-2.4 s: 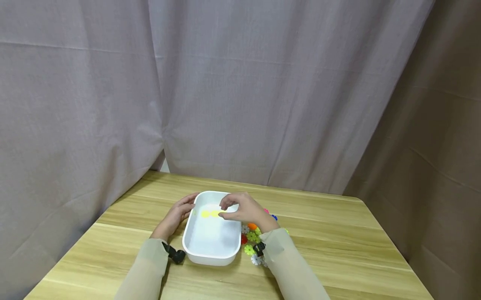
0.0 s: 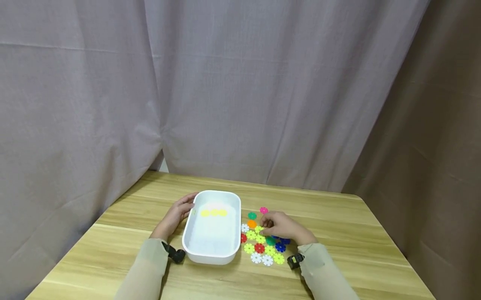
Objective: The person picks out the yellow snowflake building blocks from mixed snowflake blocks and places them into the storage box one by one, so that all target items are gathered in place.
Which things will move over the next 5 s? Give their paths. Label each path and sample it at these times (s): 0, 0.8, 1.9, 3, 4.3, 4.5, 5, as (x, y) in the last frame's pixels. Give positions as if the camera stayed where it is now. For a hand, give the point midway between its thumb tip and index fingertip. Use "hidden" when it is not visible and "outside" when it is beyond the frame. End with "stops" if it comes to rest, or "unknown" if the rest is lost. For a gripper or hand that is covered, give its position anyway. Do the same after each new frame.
yellow snowflake block: (259, 229) (260, 228) (258, 223) (244, 209) (224, 203) (220, 202) (204, 206)
right hand: (268, 228) (269, 228) (268, 222) (254, 208) (233, 203) (230, 202) (214, 204)

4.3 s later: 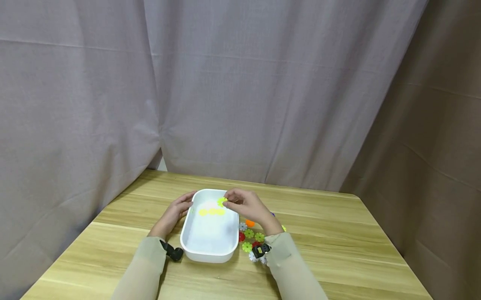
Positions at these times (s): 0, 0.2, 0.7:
yellow snowflake block: (222, 202) (219, 201) (203, 204)
right hand: (232, 201) (229, 200) (213, 203)

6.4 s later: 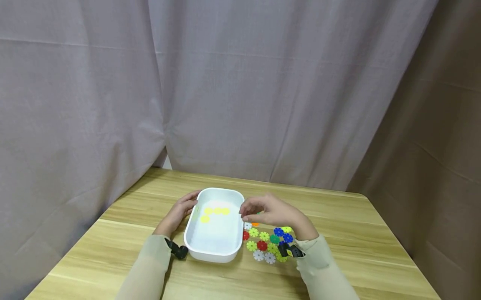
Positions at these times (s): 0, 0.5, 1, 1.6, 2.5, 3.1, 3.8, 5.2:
yellow snowflake block: (253, 232) (253, 232) (253, 232) (253, 233) (252, 231) (253, 222) (246, 213) (216, 204)
right hand: (251, 217) (262, 226) (260, 230) (260, 233) (258, 231) (260, 222) (253, 212) (222, 203)

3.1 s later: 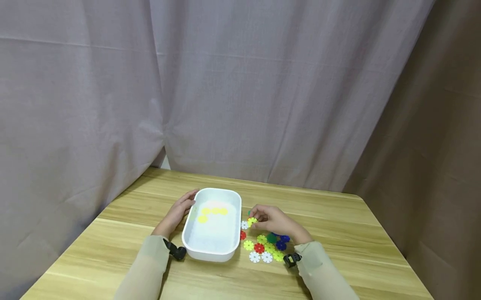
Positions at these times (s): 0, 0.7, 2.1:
yellow snowflake block: (252, 222) (245, 212) (215, 203)
right hand: (258, 222) (252, 211) (222, 202)

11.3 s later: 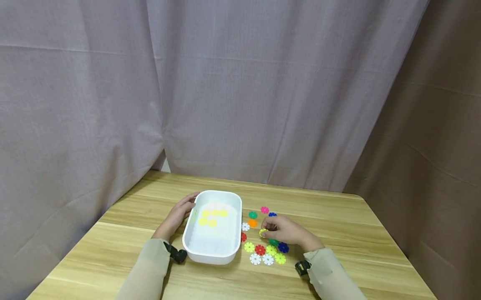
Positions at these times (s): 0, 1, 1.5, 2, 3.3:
yellow snowflake block: (263, 232) (263, 231) (263, 231) (263, 228) (226, 216)
right hand: (270, 233) (270, 232) (270, 232) (269, 228) (233, 217)

